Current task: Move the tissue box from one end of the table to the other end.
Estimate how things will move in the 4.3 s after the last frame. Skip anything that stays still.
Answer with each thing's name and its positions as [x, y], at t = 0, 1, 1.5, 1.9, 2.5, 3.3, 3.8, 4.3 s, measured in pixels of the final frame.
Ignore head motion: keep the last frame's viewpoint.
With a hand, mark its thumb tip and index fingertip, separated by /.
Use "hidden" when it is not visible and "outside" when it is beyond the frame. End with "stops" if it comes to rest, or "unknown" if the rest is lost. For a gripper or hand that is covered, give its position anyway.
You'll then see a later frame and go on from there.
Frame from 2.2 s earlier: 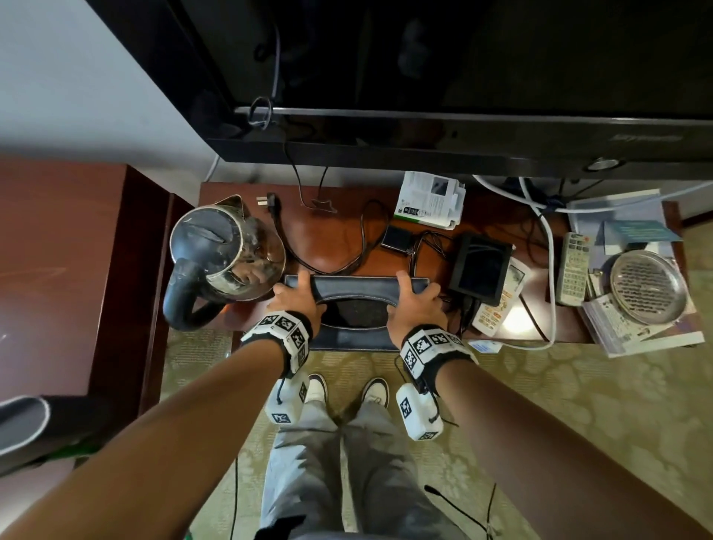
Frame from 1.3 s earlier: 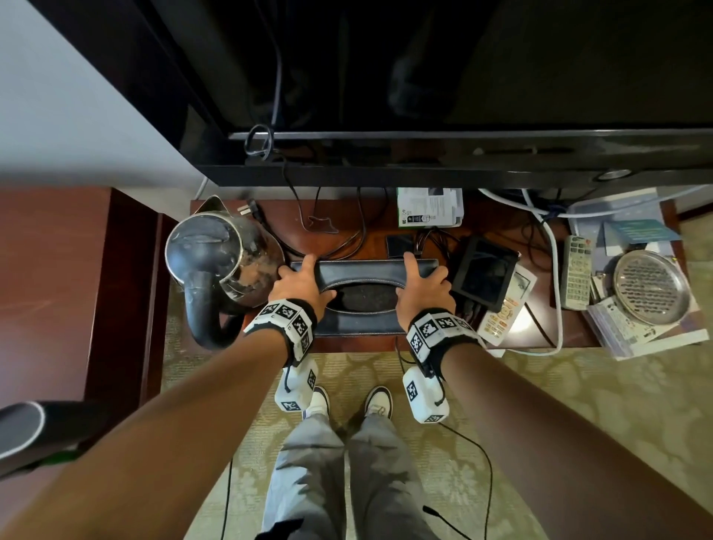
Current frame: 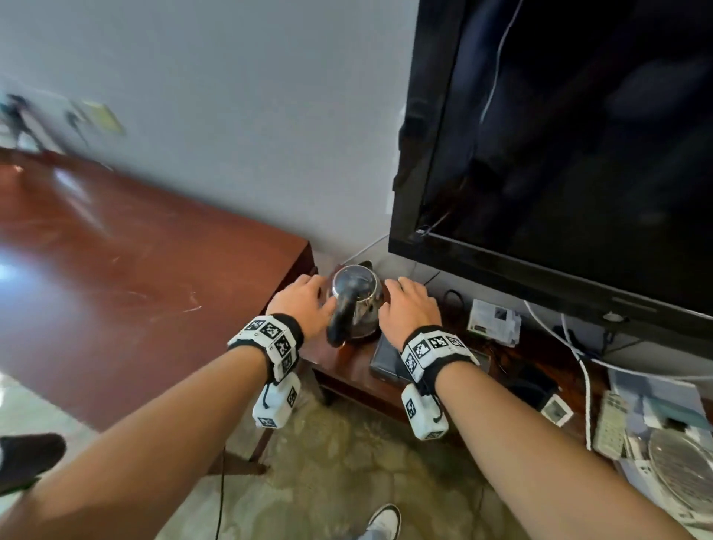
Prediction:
left hand: [336, 294]/[326, 279] outside outside outside outside outside outside outside
right hand: [385, 304]/[388, 283] outside outside outside outside outside outside outside

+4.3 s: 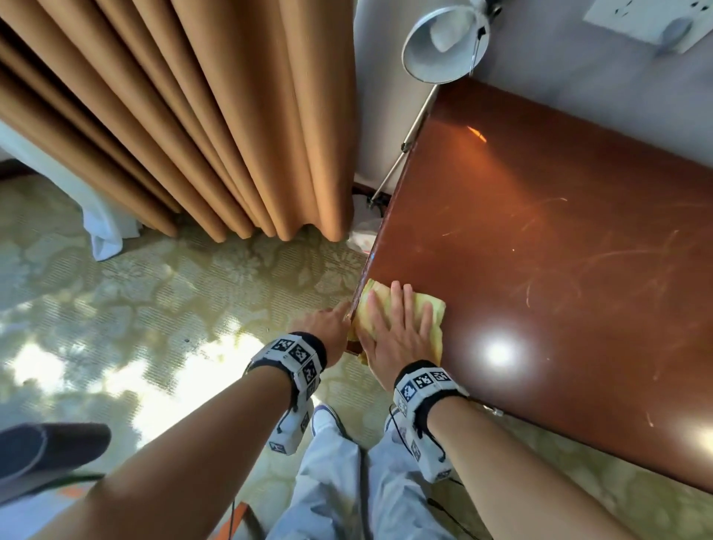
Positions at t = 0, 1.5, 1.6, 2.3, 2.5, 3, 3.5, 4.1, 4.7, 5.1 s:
yellow cloth: [399, 322] [406, 321] [407, 315] [413, 278] [405, 317] [421, 260] [432, 257] [444, 214] [427, 261] [435, 231]
left hand: [347, 317]/[350, 303] [344, 330]/[348, 323] [346, 326]/[346, 323] [349, 319]/[347, 322] [348, 322]/[347, 322] [360, 302]/[355, 313] [389, 293]/[360, 262] [393, 293]/[361, 266] [393, 292]/[360, 268] [389, 280]/[364, 281]
right hand: [362, 325]/[377, 290] [380, 333]/[384, 298] [381, 328]/[384, 293] [385, 293]/[391, 256] [380, 335]/[386, 297] [397, 271]/[399, 239] [408, 272]/[411, 238] [421, 225]/[424, 194] [410, 279]/[409, 241] [416, 245]/[418, 213]

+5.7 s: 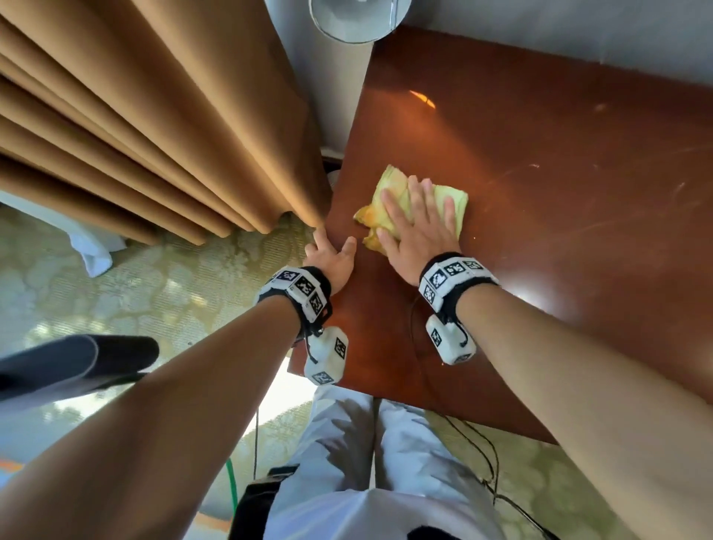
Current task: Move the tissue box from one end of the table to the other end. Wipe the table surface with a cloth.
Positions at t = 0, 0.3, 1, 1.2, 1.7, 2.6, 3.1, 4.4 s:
yellow cloth: [412, 212] [417, 198] [417, 182] [421, 176] [415, 168] [442, 160] [479, 126] [477, 137]
left hand: [350, 238]/[319, 226] [349, 239]/[320, 228] [352, 238]/[323, 225] [353, 226]/[325, 211] [359, 192]/[335, 170] [393, 169]/[391, 129] [421, 171]/[399, 133] [421, 171]/[400, 132]
right hand: [384, 229]/[388, 191] [386, 214]/[399, 176] [385, 195]/[396, 159] [389, 192]/[401, 155] [387, 183]/[392, 147] [406, 178]/[413, 143] [444, 139]/[458, 104] [444, 155]/[449, 117]

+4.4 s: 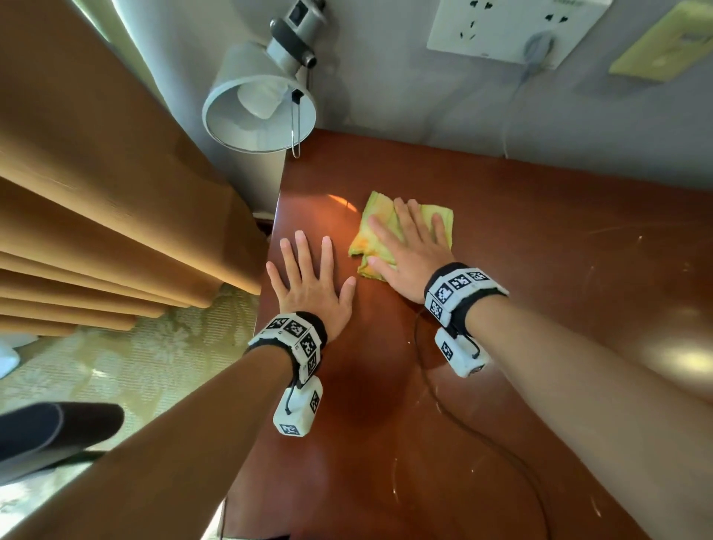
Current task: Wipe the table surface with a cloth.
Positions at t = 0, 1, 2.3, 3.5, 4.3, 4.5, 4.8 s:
yellow cloth: [401, 235] [415, 289] [436, 289] [414, 425] [396, 441] [384, 477] [434, 384]
left hand: [350, 274]/[323, 236] [348, 275]/[324, 237] [350, 280]/[328, 240] [350, 372]/[336, 327] stops
right hand: [371, 256]/[372, 215] [382, 306]/[388, 267] [400, 300]/[417, 263] [377, 446]/[387, 395] [357, 464]/[369, 412] [344, 503]/[354, 447] [396, 396]/[413, 351]

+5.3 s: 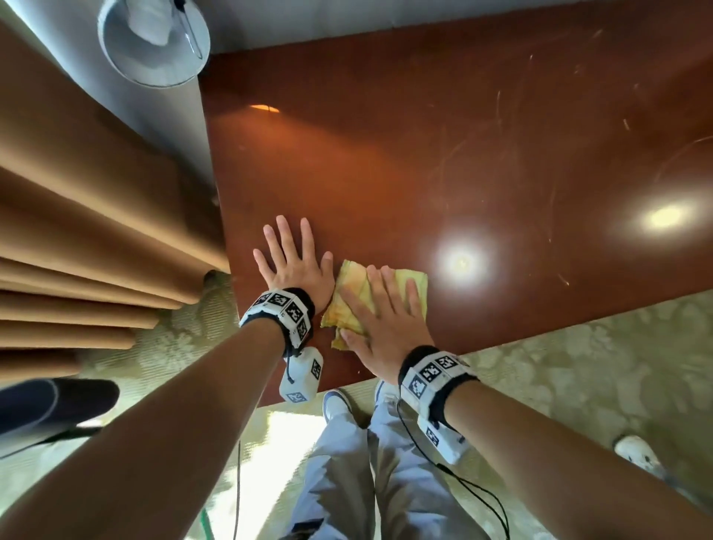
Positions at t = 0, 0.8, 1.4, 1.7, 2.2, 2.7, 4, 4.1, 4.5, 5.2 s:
yellow cloth: [375, 303] [363, 323] [427, 243] [439, 302] [443, 265] [442, 279] [433, 268] [443, 259] [434, 272] [444, 208]
left hand: [326, 252]/[300, 219] [324, 251]/[301, 218] [348, 278]/[325, 248] [348, 278]/[324, 248] [350, 278]/[324, 248] [351, 275]/[327, 245] [348, 284]/[329, 248] [348, 284]/[329, 247] [354, 281]/[332, 246] [388, 218]/[356, 184]
right hand: [346, 326]/[345, 284] [332, 353]/[330, 306] [399, 268]/[398, 229] [415, 330]/[411, 286] [414, 288]/[414, 249] [411, 302]/[412, 263] [401, 288]/[403, 251] [409, 276]/[412, 240] [402, 290]/[404, 254] [414, 230]/[412, 195]

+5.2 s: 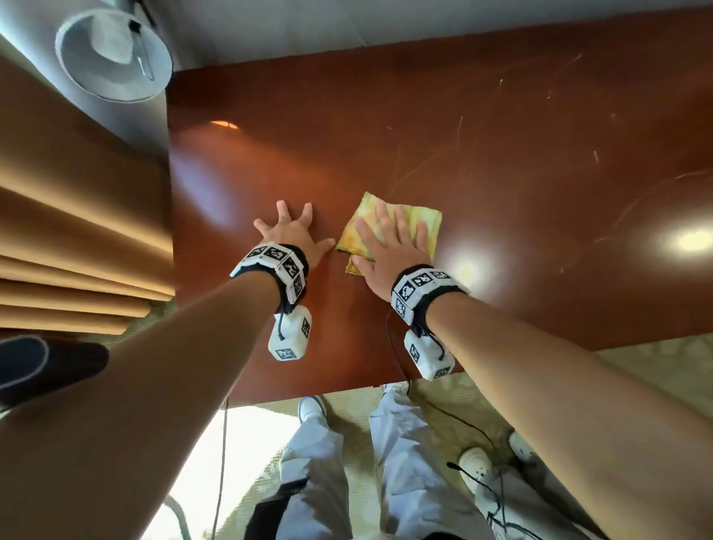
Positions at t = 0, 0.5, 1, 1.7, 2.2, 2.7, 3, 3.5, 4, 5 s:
yellow cloth: [390, 234] [397, 190] [391, 205] [375, 202] [379, 157] [413, 121] [377, 134] [430, 110] [409, 110] [452, 101]
left hand: [334, 240]/[308, 203] [339, 236]/[311, 202] [341, 235]/[312, 201] [339, 238]/[311, 203] [336, 233]/[309, 202] [344, 182]/[309, 137] stops
right hand: [356, 254]/[360, 219] [366, 209]/[367, 177] [361, 225]/[360, 192] [350, 224]/[342, 194] [347, 172]/[350, 142] [381, 134]/[388, 108] [345, 149]/[348, 121] [391, 118]/[405, 92] [377, 126]/[382, 100] [410, 106]/[427, 82]

